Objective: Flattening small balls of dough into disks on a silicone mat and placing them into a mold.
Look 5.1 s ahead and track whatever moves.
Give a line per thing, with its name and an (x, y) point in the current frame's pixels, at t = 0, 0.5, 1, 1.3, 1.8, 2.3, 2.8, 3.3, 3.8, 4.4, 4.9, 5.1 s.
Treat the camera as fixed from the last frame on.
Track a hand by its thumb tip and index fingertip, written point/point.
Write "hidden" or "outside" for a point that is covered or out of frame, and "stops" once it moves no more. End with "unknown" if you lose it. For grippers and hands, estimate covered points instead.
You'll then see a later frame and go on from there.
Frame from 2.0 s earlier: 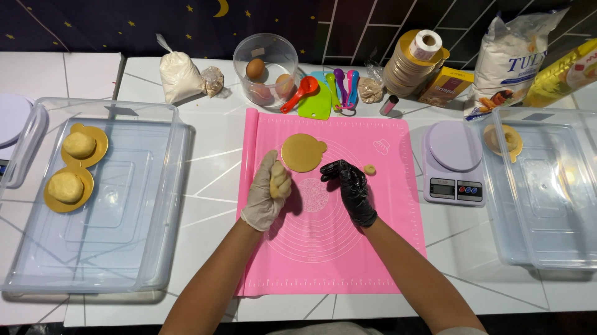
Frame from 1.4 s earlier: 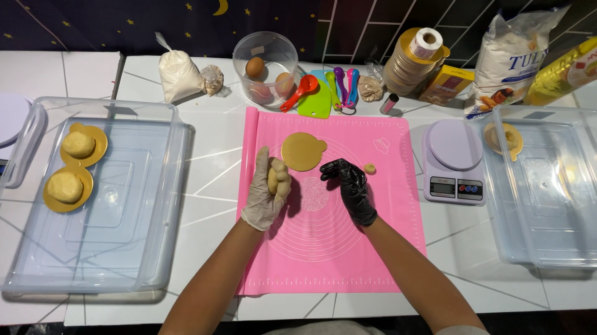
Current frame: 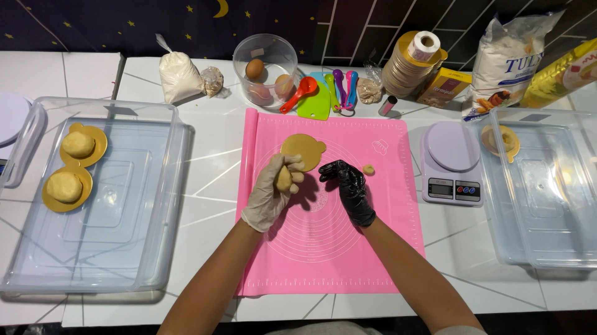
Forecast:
pale yellow dough piece: (284, 178) (283, 173) (277, 178) (273, 181) (286, 171) (273, 177) (274, 184) (272, 176) (277, 175) (287, 171) (309, 182) (309, 185)
left hand: (283, 158)/(298, 156) (274, 154)/(291, 145) (263, 154)/(284, 157) (266, 154)/(285, 164) (277, 157)/(291, 146) (261, 157)/(276, 171) (268, 161)/(278, 154) (265, 157)/(280, 159) (267, 153)/(285, 148) (273, 155)/(295, 145) (277, 157)/(311, 152) (273, 157)/(308, 150)
right hand: (341, 162)/(322, 169) (340, 162)/(321, 169) (341, 162)/(322, 169) (341, 162)/(322, 170) (341, 163)/(321, 170) (341, 162)/(322, 170) (342, 162)/(322, 170) (341, 162)/(321, 171) (341, 162)/(321, 170) (328, 167)/(323, 162) (300, 196)/(308, 166) (297, 200)/(309, 170)

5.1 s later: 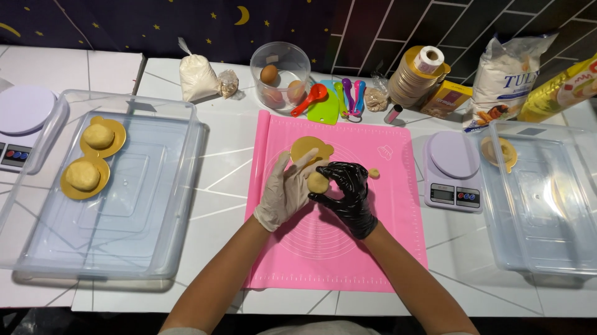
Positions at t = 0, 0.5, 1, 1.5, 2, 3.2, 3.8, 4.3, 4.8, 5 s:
pale yellow dough piece: (318, 182) (302, 194) (298, 192) (301, 192) (301, 196) (297, 190) (301, 196) stops
left hand: (286, 153)/(319, 150) (289, 155)/(329, 154) (282, 154)/(324, 155) (279, 156)/(325, 155) (288, 158)/(328, 159) (276, 157)/(316, 152) (283, 159)/(327, 159) (277, 158)/(316, 149) (284, 163)/(326, 159) (280, 160)/(321, 155)
right hand: (306, 196)/(318, 168) (303, 228)/(310, 190) (298, 230)/(302, 188) (299, 230)/(303, 188) (296, 231)/(298, 192) (303, 225)/(295, 198) (307, 224)/(301, 199) (307, 219)/(302, 191) (303, 221)/(298, 198) (304, 226)/(297, 201)

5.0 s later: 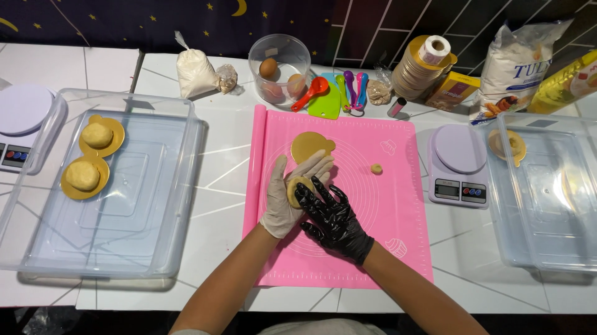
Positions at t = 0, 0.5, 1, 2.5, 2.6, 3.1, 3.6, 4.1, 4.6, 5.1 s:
pale yellow dough piece: (298, 193) (297, 190) (303, 196) (298, 191) (298, 190) (303, 193) (315, 205) (328, 176) (327, 178) (326, 184)
left hand: (278, 158)/(321, 152) (274, 157)/(320, 151) (286, 158)/(327, 156) (277, 158)/(322, 153) (275, 156)/(320, 151) (288, 163)/(328, 161) (303, 162)/(334, 170) (319, 170)/(320, 166) (325, 180)/(323, 169) (319, 177)/(321, 173)
right hand: (303, 225)/(296, 199) (309, 219)/(302, 198) (304, 219)/(300, 194) (304, 222)/(300, 191) (304, 224)/(301, 192) (307, 216)/(304, 189) (313, 210)/(319, 195) (335, 168)/(337, 159) (334, 171)/(336, 161) (331, 172)/(331, 161)

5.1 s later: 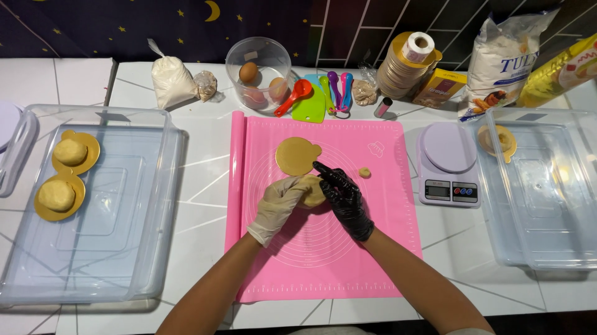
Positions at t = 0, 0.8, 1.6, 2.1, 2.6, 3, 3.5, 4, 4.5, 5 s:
left hand: (306, 184)/(308, 180) (302, 184)/(305, 180) (310, 185)/(306, 173) (304, 182)/(303, 178) (298, 174)/(302, 171) (300, 178)/(302, 177) (301, 183)/(297, 180) (304, 187)/(300, 184) (309, 189)/(303, 179) (304, 185)/(303, 177)
right hand: (317, 180)/(316, 168) (316, 182)/(307, 173) (310, 183)/(313, 173) (322, 177)/(314, 167) (304, 199)/(310, 164) (302, 205)/(312, 168) (312, 184)/(318, 166) (314, 184)/(319, 169) (310, 186)/(314, 167) (308, 190)/(309, 169)

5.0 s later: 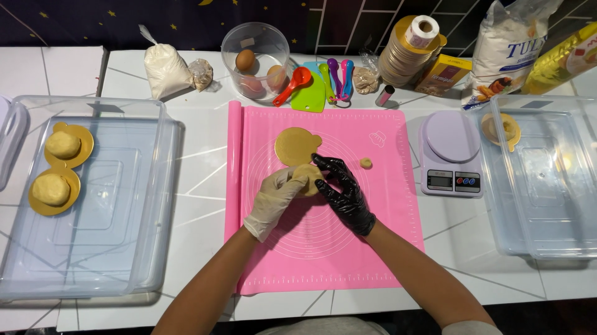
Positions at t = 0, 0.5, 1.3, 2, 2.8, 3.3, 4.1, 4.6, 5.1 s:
left hand: (306, 177)/(305, 168) (310, 179)/(305, 172) (284, 168)/(310, 162) (306, 176)/(303, 170) (309, 173)/(306, 175) (314, 179)/(310, 171) (308, 178)/(309, 175) (302, 176)/(303, 169) (307, 177)/(303, 163)
right hand: (311, 182)/(311, 160) (313, 179)/(315, 162) (306, 197)/(316, 159) (318, 173)/(318, 161) (310, 180)/(316, 163) (314, 181)/(320, 163) (324, 172)/(313, 161) (314, 185)/(314, 160) (316, 179)/(321, 163)

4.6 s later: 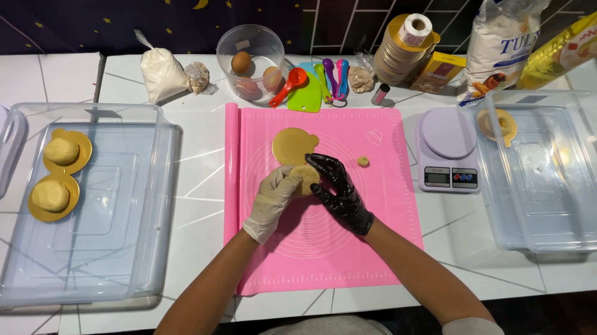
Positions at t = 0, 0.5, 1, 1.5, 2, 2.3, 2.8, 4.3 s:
pale yellow dough piece: (304, 180) (311, 181) (306, 181) (312, 190) (307, 182) (307, 177) (307, 179) (306, 183)
right hand: (311, 184)/(311, 158) (314, 178)/(318, 162) (309, 182)/(307, 160) (306, 191)/(304, 169) (298, 201)/(306, 165) (306, 192)/(312, 160) (314, 178)/(315, 160) (306, 185)/(311, 158)

